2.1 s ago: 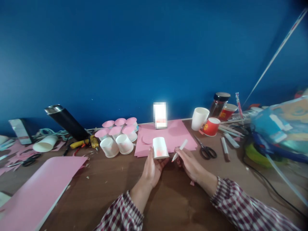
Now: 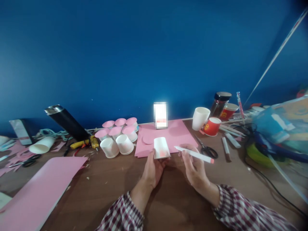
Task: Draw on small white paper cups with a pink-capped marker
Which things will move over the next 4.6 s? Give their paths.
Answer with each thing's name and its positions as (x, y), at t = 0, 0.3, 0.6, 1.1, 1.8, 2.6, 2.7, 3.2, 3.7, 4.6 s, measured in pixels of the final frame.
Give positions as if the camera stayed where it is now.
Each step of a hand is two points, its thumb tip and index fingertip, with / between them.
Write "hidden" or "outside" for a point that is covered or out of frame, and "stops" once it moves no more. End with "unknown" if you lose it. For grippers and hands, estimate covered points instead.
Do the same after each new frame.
white marker with pink end: (194, 154) (193, 155) (193, 157) (192, 158) (191, 160) (186, 159) stops
left hand: (155, 148)/(162, 146) (156, 148)/(163, 146) (157, 148)/(164, 147) (156, 147)/(164, 147) (156, 148)/(165, 147) (160, 150)/(167, 152) stops
right hand: (184, 150)/(181, 148) (182, 152)/(180, 149) (181, 153)/(179, 150) (180, 155)/(179, 152) (178, 157)/(176, 156) (175, 158)/(172, 154) stops

